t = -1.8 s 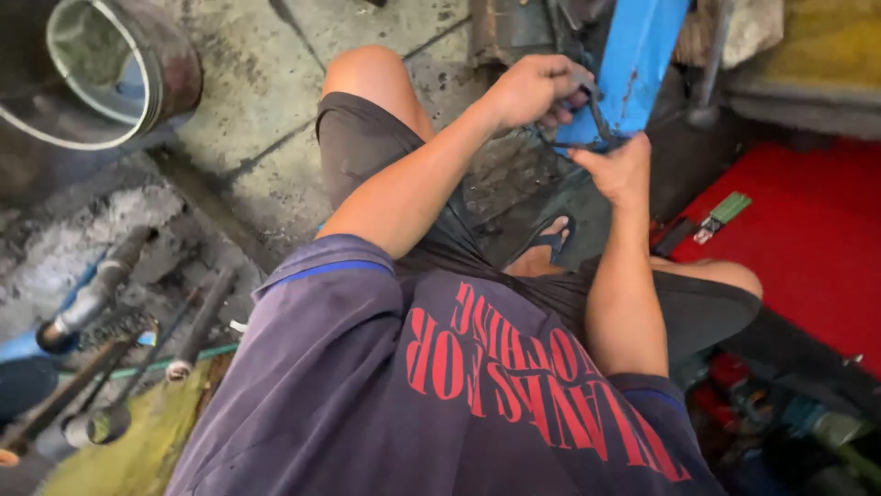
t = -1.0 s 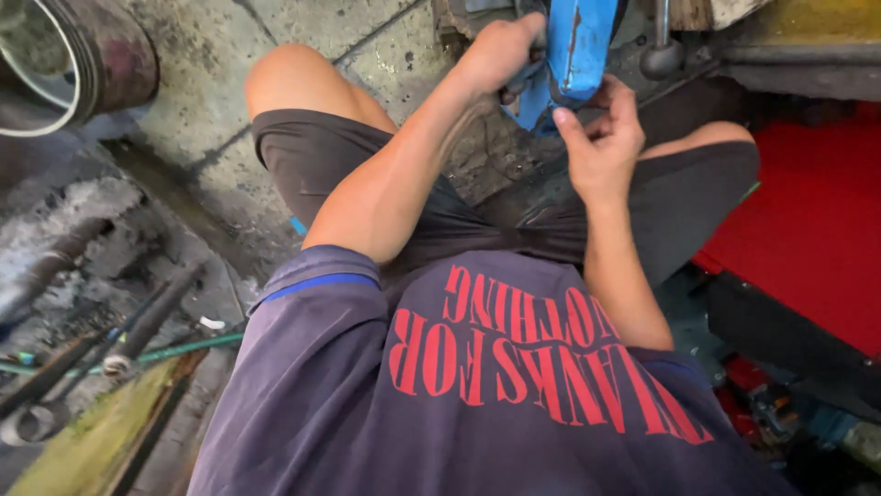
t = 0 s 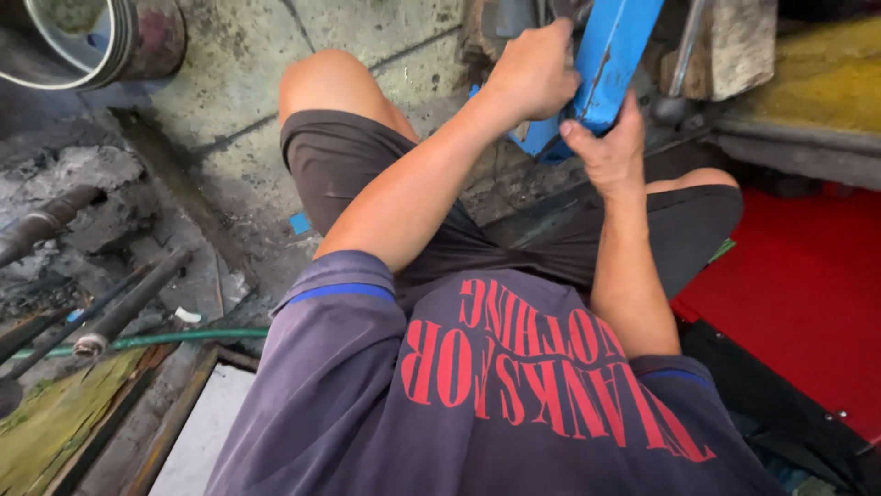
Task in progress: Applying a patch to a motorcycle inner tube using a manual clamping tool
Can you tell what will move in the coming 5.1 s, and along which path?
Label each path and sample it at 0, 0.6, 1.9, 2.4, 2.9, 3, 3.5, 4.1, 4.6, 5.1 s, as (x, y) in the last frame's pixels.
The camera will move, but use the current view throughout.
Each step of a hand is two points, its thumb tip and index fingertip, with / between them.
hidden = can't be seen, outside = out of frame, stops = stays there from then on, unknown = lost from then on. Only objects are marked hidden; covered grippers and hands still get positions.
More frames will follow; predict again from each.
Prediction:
thin black rubber strip: (571, 113) (555, 99) (569, 119) (577, 130) (544, 114) (526, 123) (554, 120) (575, 121) (566, 127) (564, 136)
left hand: (563, 74)/(561, 58) (557, 77)/(560, 68) (570, 82)/(583, 82) (570, 80)/(565, 91) (577, 84)/(572, 90) (557, 120)/(547, 82) (542, 85)/(520, 85) (574, 92)/(556, 99) (546, 121)/(540, 118) (526, 206)/(516, 200)
right hand: (566, 121)/(595, 92) (551, 133)/(573, 88) (669, 58)/(691, 24) (576, 171)/(584, 168) (502, 134)/(501, 143) (498, 148)/(496, 147) (609, 152)/(609, 145) (599, 115)/(611, 86) (606, 97)/(576, 93) (612, 129)/(610, 142)

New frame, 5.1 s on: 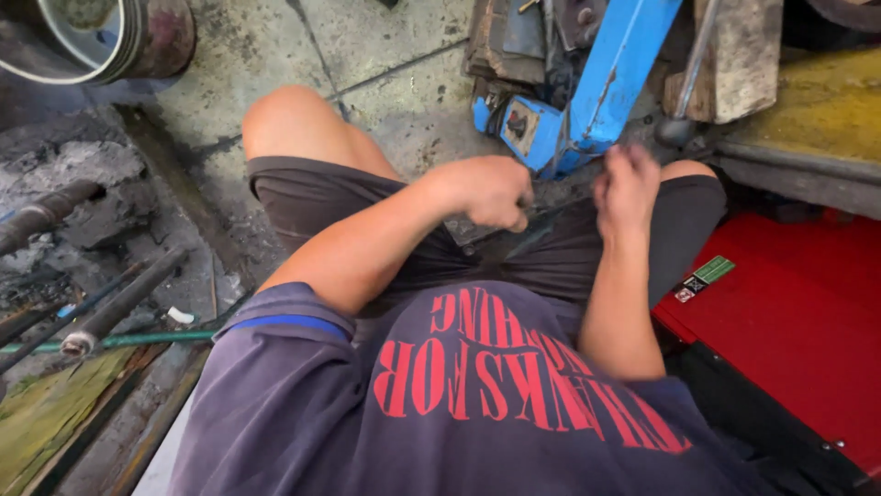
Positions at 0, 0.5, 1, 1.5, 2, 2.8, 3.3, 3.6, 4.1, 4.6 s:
thin black rubber strip: (564, 154) (583, 149) (577, 152) (591, 154) (591, 157) (587, 152) stops
left hand: (524, 222)/(515, 216) (557, 156)/(561, 133) (563, 161)/(549, 160) (571, 231)/(591, 229) (615, 236)/(623, 221) (580, 160)/(572, 123) (578, 166)/(565, 128) (568, 161)/(549, 143) (577, 133)/(562, 152) (570, 130)/(553, 139)
right hand: (613, 149)/(610, 162) (599, 164)/(610, 165) (577, 167)/(610, 161) (592, 159)/(603, 163) (570, 216)/(569, 195) (585, 162)/(600, 149) (596, 167)/(599, 175) (595, 166)/(612, 178) (598, 163)/(603, 179) (576, 160)/(618, 129)

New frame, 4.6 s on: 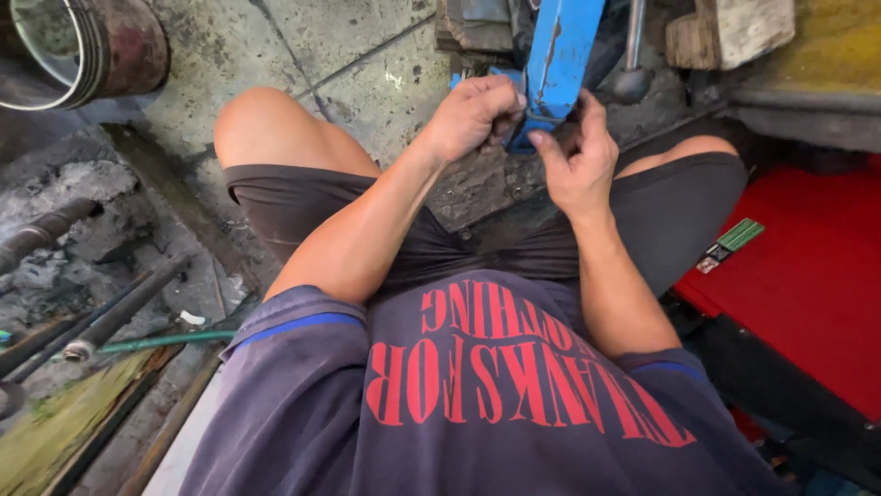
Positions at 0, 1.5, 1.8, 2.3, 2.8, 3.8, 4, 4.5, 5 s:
left hand: (522, 100)/(503, 112) (517, 77)/(500, 83) (515, 86)/(500, 91) (499, 88)/(496, 96) (513, 107)/(487, 102) (513, 112)/(499, 126) (515, 103)/(497, 118) (516, 72)/(498, 82) (521, 67)/(517, 82)
right hand: (536, 132)/(579, 92) (549, 123)/(566, 93) (551, 125)/(569, 92) (552, 125)/(570, 83) (535, 128)/(556, 99) (549, 132)/(563, 126) (547, 131)/(553, 133) (548, 130)/(559, 133) (554, 128)/(561, 109)

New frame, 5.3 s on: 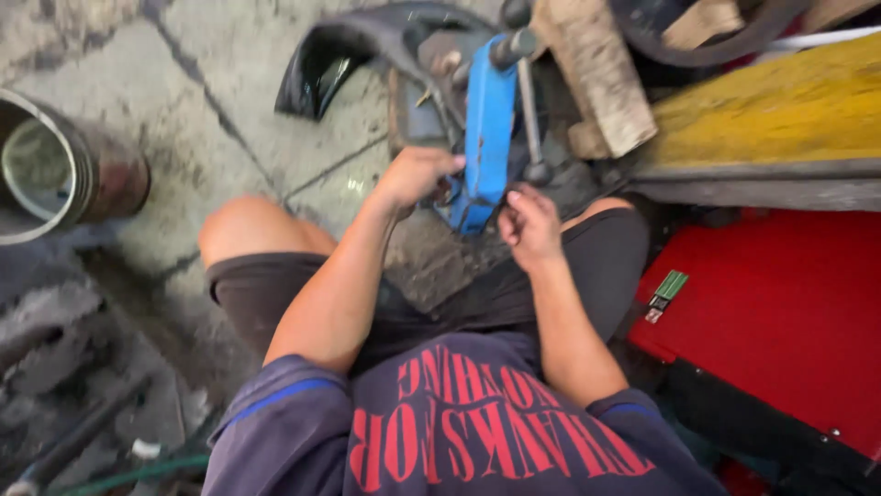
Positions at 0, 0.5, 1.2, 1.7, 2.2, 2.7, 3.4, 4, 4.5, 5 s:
thin black rubber strip: (479, 201) (461, 201) (471, 186) (485, 186) (492, 195) (488, 196) (474, 190) (469, 195) (465, 201) (478, 199)
left hand: (460, 161)/(458, 171) (463, 171)/(459, 169) (447, 177)/(475, 169) (465, 194)/(475, 181) (472, 170)/(479, 170) (468, 202)/(468, 185) (428, 118)/(447, 126) (429, 188)/(420, 141) unknown
right hand: (514, 192)/(507, 199) (466, 210)/(486, 182) (465, 196)/(488, 176) (484, 204)/(514, 188) (530, 187)/(523, 188) (523, 183)/(512, 167) (510, 192)/(506, 173) (477, 212)/(490, 177) (472, 203)/(490, 160) (482, 201)/(487, 166)

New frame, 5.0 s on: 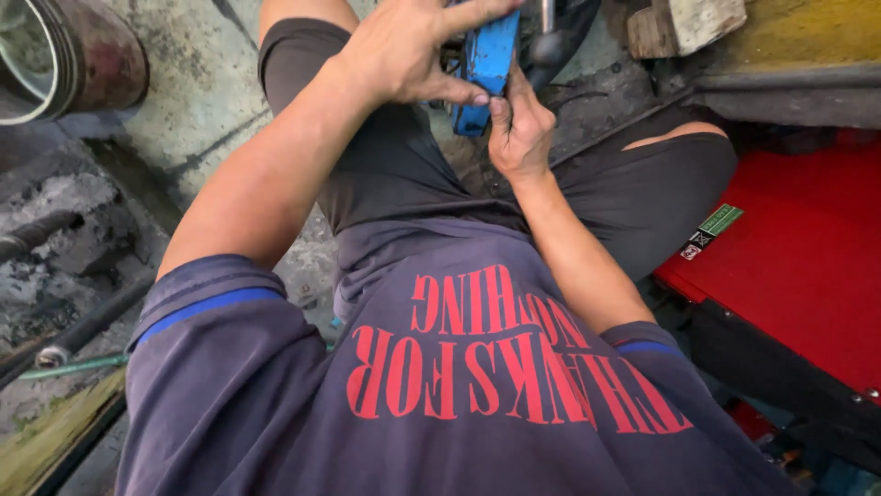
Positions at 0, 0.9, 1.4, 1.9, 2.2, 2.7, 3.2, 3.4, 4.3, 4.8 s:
thin black rubber strip: (493, 99) (499, 97) (494, 102) (462, 95) (447, 92) (465, 89) (508, 90) (509, 92) (511, 136) (573, 77)
right hand: (498, 102)/(509, 55) (485, 101)/(492, 111) (498, 103)/(500, 116) (524, 39)/(539, 14) (485, 1)/outside (511, 50)/(500, 45) (513, 72)/(518, 83) (519, 59)/(516, 65) (509, 90)/(509, 84) (652, 46)/(679, 16)

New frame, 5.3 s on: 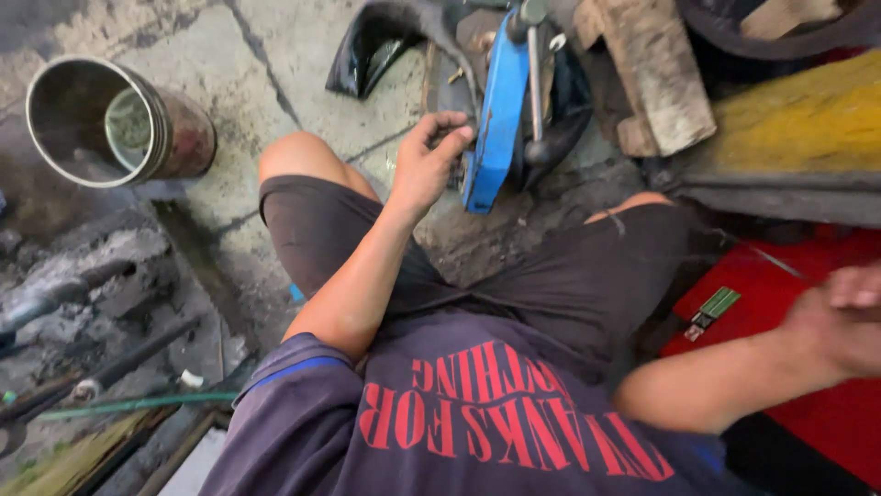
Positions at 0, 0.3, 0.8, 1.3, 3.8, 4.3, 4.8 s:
blue metal screw clamp press: (501, 110) (501, 110) (511, 115) (496, 101) (406, 66) (410, 72) (438, 81)
black rubber inner tube: (413, 21) (413, 21) outside (392, 0) outside outside outside
thin black rubber strip: (736, 245) (714, 240) hidden hidden hidden (614, 118) (619, 122)
left hand: (466, 129)/(466, 121) (504, 21)/outside outside/(559, 19) outside outside outside/(471, 28) outside/(456, 42)
right hand: outside (835, 284)/(847, 270) (457, 182)/(517, 151) (476, 170)/(503, 128) unknown

